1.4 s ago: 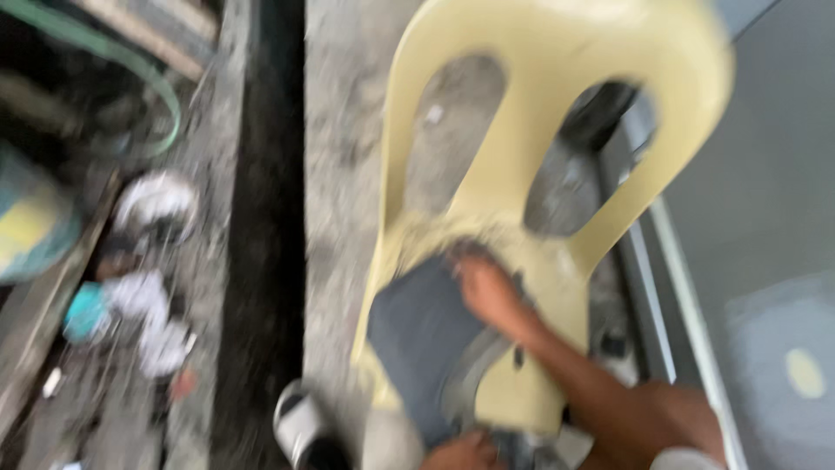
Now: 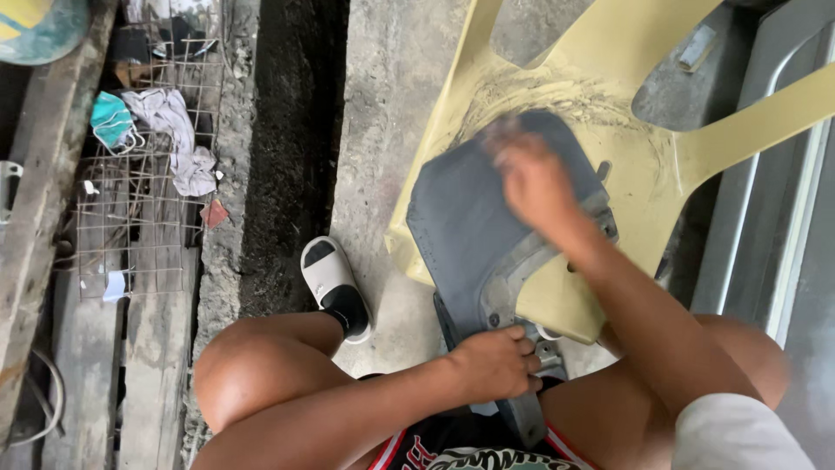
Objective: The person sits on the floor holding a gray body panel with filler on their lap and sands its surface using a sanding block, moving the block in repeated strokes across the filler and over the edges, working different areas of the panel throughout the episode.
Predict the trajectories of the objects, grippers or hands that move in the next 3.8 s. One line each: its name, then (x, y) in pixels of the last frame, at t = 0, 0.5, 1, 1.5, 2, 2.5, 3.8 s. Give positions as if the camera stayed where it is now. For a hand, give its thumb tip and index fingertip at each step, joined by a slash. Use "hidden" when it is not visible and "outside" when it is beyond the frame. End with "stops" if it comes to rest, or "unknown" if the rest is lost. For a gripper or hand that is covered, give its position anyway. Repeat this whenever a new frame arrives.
gray plastic body panel: (485, 228) (489, 221) (501, 219) (520, 203) (517, 199) (513, 199) (508, 204)
dark sandpaper piece: (501, 132) (503, 124) (491, 153) (467, 203) (443, 215) (431, 260) (520, 128)
right hand: (498, 174)/(473, 155) (500, 155)/(483, 140) (509, 185)/(482, 174) (496, 220)/(458, 214) (482, 229)/(438, 215) (459, 267)/(429, 263) (539, 143)/(531, 122)

